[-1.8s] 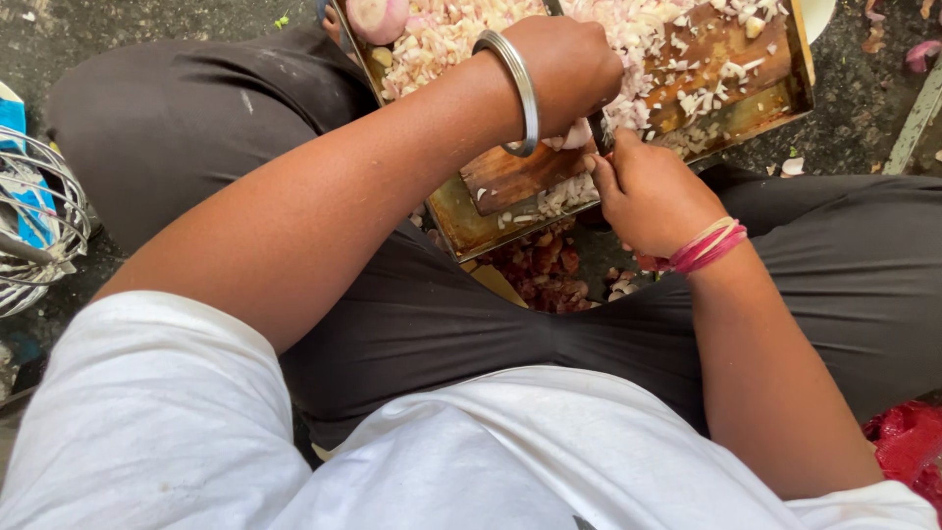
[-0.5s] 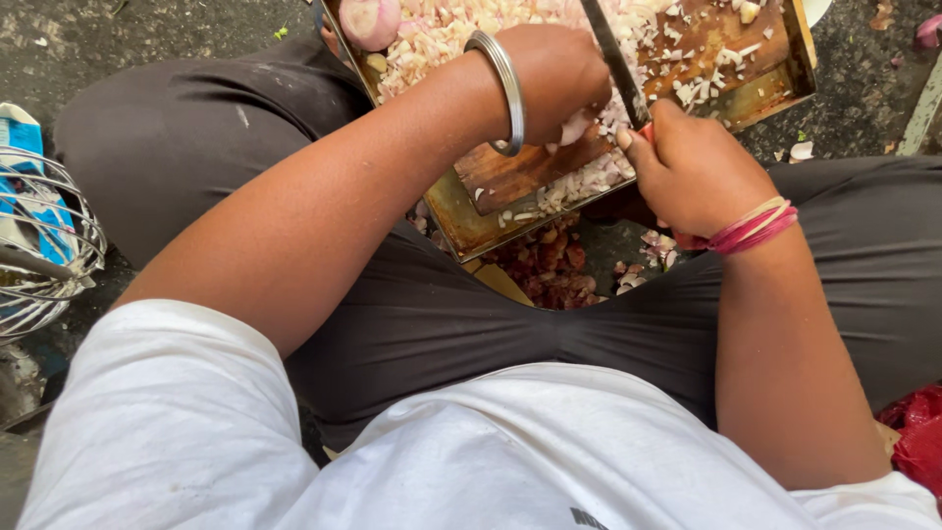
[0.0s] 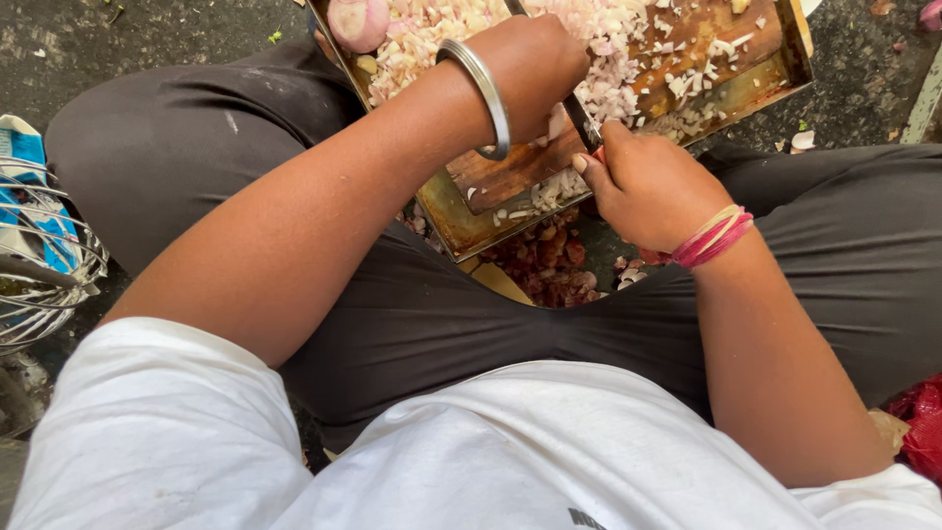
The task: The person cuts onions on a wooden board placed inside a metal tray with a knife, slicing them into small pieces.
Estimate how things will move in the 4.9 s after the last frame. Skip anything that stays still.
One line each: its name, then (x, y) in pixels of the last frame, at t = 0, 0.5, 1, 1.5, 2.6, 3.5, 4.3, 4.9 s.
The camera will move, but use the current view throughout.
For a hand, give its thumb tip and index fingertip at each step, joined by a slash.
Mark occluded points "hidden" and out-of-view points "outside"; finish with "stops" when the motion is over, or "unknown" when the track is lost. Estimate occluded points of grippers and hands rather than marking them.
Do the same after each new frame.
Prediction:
knife with red handle: (577, 113) (583, 126) (570, 109) (561, 119) (547, 116) (562, 122) (561, 105) (558, 121)
peeled onion piece: (553, 127) (563, 127) (557, 124) (550, 128) hidden hidden (554, 104) (559, 109)
left hand: (539, 120)/(534, 89) (540, 103)/(542, 85) (538, 96)/(542, 77) (534, 101)/(545, 77) (534, 107)/(542, 84) (534, 97)/(541, 83) (528, 95)/(529, 73) (537, 108)/(531, 81)
right hand: (580, 154)/(613, 167) (588, 175)/(611, 194) (559, 138)/(588, 145) (550, 153)/(570, 155) (544, 152)/(565, 163) (580, 179)/(606, 203) (563, 150)/(585, 150) (552, 169)/(571, 140)

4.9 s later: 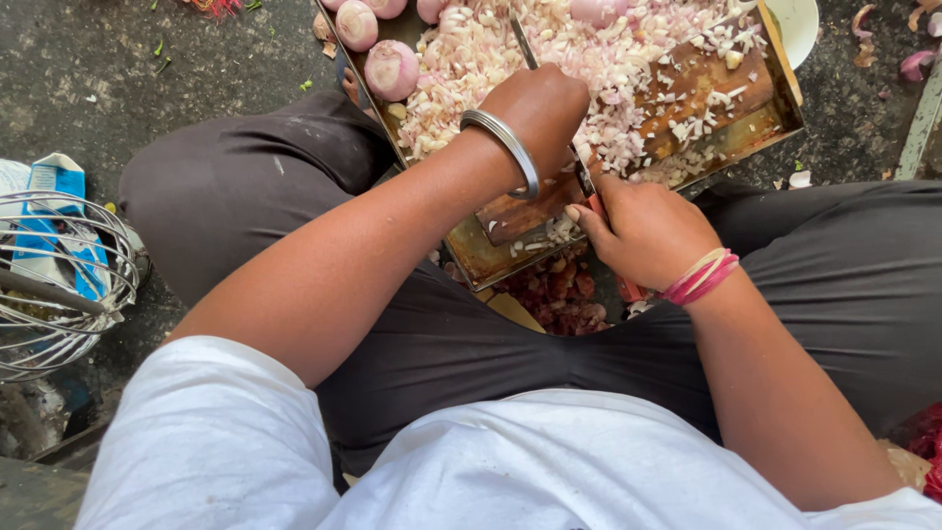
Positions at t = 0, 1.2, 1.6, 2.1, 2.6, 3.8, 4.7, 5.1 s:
knife with red handle: (578, 165) (581, 144) (584, 150) (590, 164) (578, 142) (602, 111) (604, 131) (603, 109)
peeled onion piece: (578, 152) (571, 155) (572, 153) (575, 155) (569, 151) (577, 142) (585, 138) (589, 129)
left hand: (557, 151)/(551, 127) (556, 149)/(550, 120) (556, 146)/(552, 116) (558, 136)/(554, 111) (549, 133)/(554, 107) (543, 150)/(541, 119) (569, 153)/(573, 111) (576, 127)/(579, 86)
right hand: (574, 209)/(591, 181) (602, 197)/(624, 204) (603, 202)/(629, 203) (603, 215)/(631, 228) (588, 191)/(613, 195) (603, 172)/(628, 177) (603, 202)/(641, 192) (596, 175)/(633, 165)

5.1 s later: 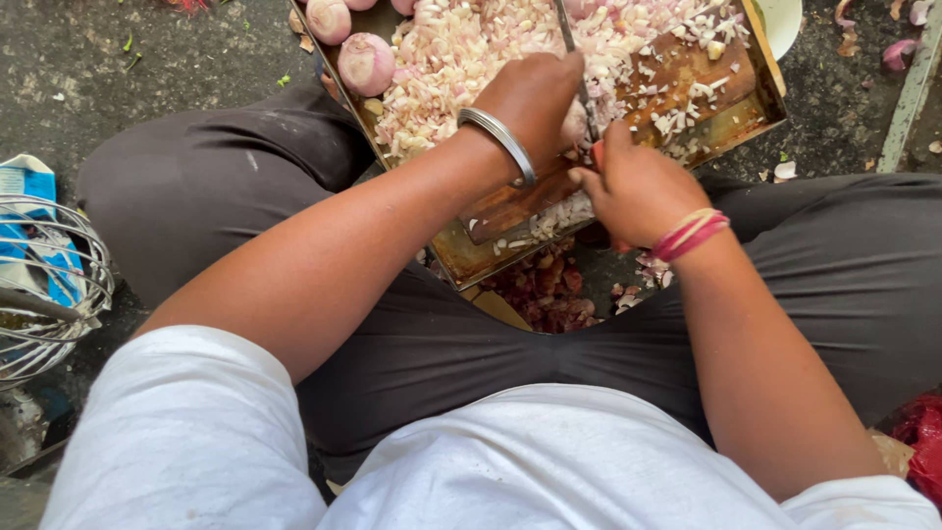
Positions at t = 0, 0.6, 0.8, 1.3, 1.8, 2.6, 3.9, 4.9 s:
knife with red handle: (586, 106) (597, 109) (594, 117) (606, 150) (591, 118) (574, 139) (575, 120) (570, 114)
left hand: (560, 124)/(562, 83) (567, 123)/(569, 111) (566, 119)/(571, 111) (559, 109)/(558, 108) (551, 112)/(554, 109) (556, 122)/(556, 111) (550, 104)/(558, 107) (541, 97)/(556, 99)
right hand: (581, 173)/(617, 162) (607, 160)/(632, 155) (602, 166)/(627, 164) (622, 216)/(647, 231) (595, 175)/(618, 181) (584, 194)/(605, 180) (571, 170)/(590, 183) (569, 155)/(586, 173)

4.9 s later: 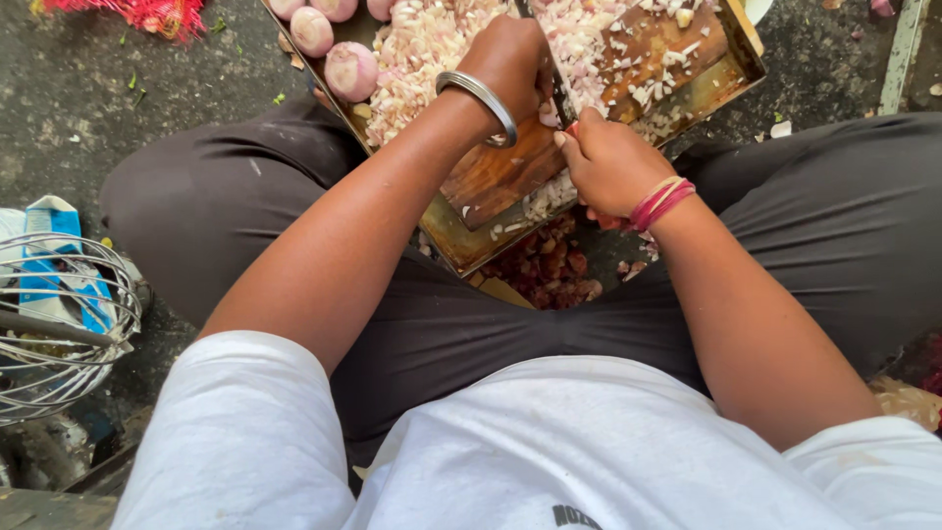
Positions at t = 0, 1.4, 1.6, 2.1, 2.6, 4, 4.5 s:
knife with red handle: (559, 97) (581, 90) (579, 90) (605, 78) (579, 107) (557, 145) (557, 139)
peeled onion piece: (549, 110) (557, 100) (561, 100) (567, 108) (552, 136) (545, 147) (546, 142)
left hand: (532, 85)/(547, 86) (550, 118)/(544, 79) (546, 94)/(546, 78) (545, 107)/(536, 99) (535, 144)/(515, 129) (532, 136)/(528, 128) (527, 131)/(520, 121)
right hand: (563, 138)/(582, 154) (584, 133)/(609, 149) (583, 132)/(610, 145) (608, 123)/(639, 141) (586, 144)/(619, 153) (572, 187)/(602, 190) (576, 183)/(601, 185)

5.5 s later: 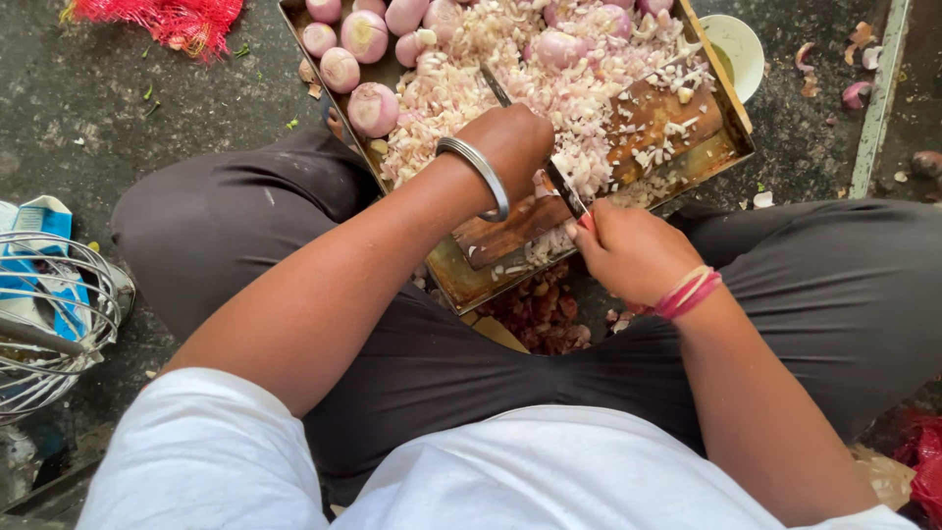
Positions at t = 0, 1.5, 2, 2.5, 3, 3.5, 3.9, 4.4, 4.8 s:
knife with red handle: (561, 183) (536, 190) (531, 179) (531, 179) (531, 179) (599, 134) (578, 167) (567, 172) (554, 165)
left hand: (522, 170)/(522, 163) (513, 168)/(518, 159) (531, 153)/(513, 120) (553, 144)/(549, 112) (517, 145)/(502, 118) (514, 140)/(485, 116) (552, 162)/(553, 161) (539, 167)/(535, 161) (534, 158)/(529, 155)
right hand: (569, 224)/(594, 233) (551, 229)/(575, 230) (714, 164)/(698, 188) (595, 279)/(604, 280) (589, 244)/(610, 260) (628, 205)/(613, 219) (592, 216)/(610, 222) (577, 227)/(596, 234) (564, 211)/(585, 216)

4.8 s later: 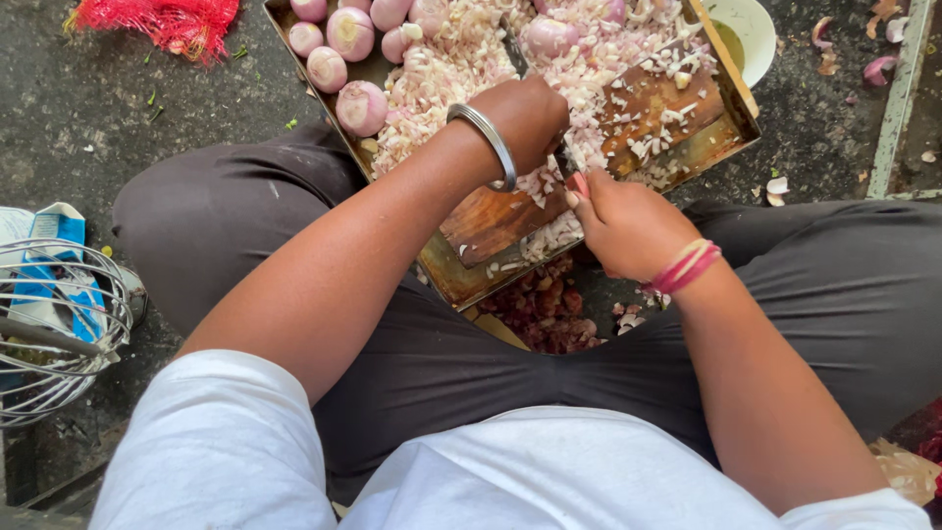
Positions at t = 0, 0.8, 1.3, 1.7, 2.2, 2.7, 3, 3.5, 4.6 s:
knife with red handle: (561, 152) (564, 151) (555, 164) (600, 121) (586, 156) (604, 139) (603, 135) (536, 184) (569, 167)
left hand: (543, 146)/(538, 143) (539, 145)/(532, 140) (536, 145)/(531, 141) (565, 165)/(570, 143) (550, 178)/(548, 176) (569, 181)/(578, 154) (565, 164)/(578, 159) (520, 113)/(508, 100) (533, 181)/(526, 158)
right hand: (573, 199)/(595, 204) (572, 195)/(591, 201) (558, 194)/(571, 201) (620, 176)/(630, 197) (605, 198)/(625, 204) (629, 187)/(646, 191) (635, 180)/(654, 185) (569, 228)/(588, 221) (592, 212)/(612, 225)

